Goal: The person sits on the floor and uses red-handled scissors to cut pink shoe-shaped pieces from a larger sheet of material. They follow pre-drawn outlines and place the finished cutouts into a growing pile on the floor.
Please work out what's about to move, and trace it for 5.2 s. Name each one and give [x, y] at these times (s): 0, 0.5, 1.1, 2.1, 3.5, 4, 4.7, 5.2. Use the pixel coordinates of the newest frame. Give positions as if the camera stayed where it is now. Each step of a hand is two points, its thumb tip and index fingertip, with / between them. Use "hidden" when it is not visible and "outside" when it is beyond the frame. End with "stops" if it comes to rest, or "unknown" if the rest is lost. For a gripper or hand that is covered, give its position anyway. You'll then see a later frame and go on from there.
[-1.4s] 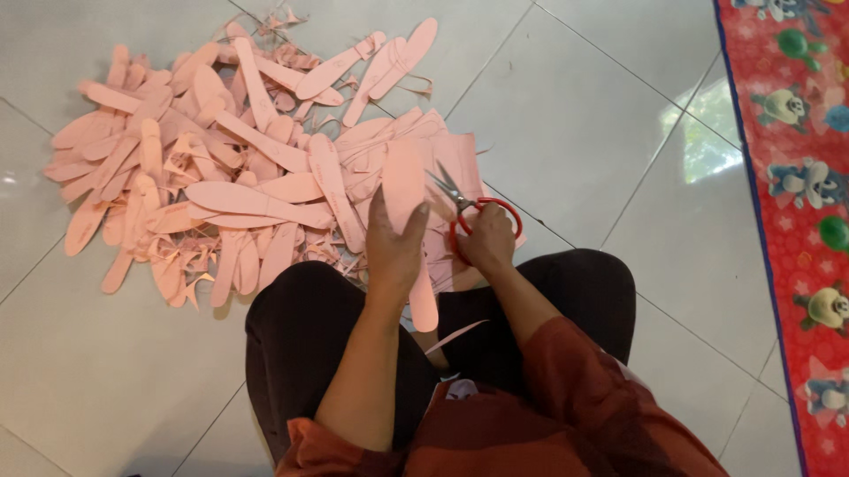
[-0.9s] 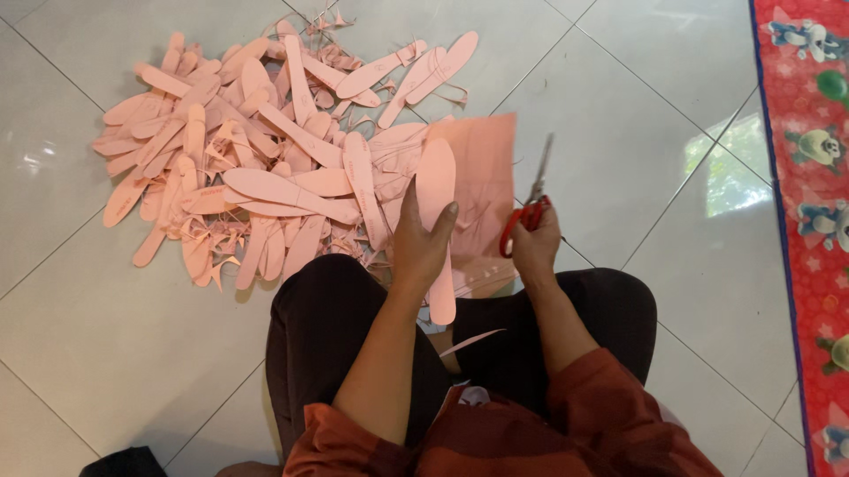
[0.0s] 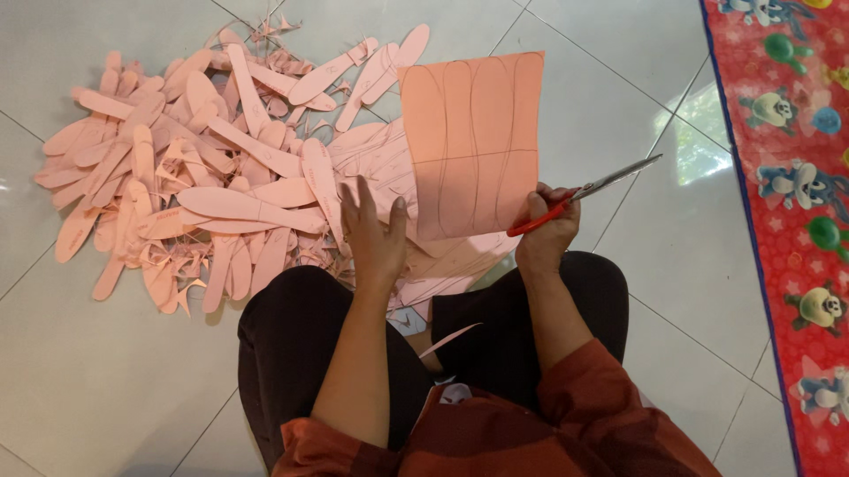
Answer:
red-handled scissors: [573, 197] [493, 214] [449, 264] [458, 260] [469, 256] [471, 249] stops
pink sheet with drawn outlines: [474, 148] [376, 123] [387, 115] [407, 120] [429, 131] [440, 135] [450, 141] [446, 145]
left hand: [404, 199]/[358, 173] [380, 184]/[364, 176] [402, 188]/[380, 169] [405, 194]/[392, 175] [420, 203]/[408, 181] [426, 204]/[415, 181] [432, 210]/[420, 185] [417, 207]/[414, 186]
right hand: [529, 189]/[555, 187] [474, 218]/[474, 217] [441, 275]/[431, 273] [451, 268]/[451, 291] [460, 257]/[463, 291] [466, 249]/[462, 282] [475, 246]/[472, 284] [479, 247]/[478, 288]

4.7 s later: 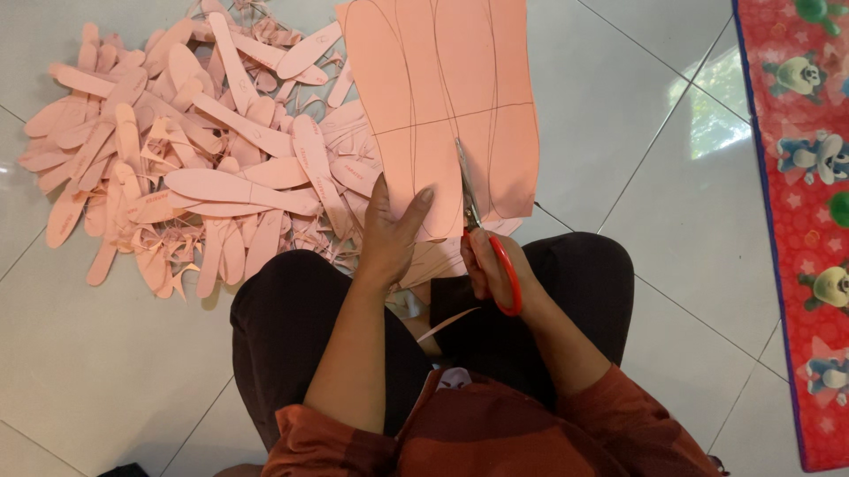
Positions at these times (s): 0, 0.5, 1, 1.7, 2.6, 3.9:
pink sheet with drawn outlines: [448, 117] [444, 121] [447, 145] [464, 155] [450, 165] [459, 181]
right hand: [476, 227]/[472, 266] [479, 229]/[479, 270] [490, 234]/[467, 265] [486, 234]/[478, 270] [478, 249]/[475, 269] [475, 261]/[478, 248]

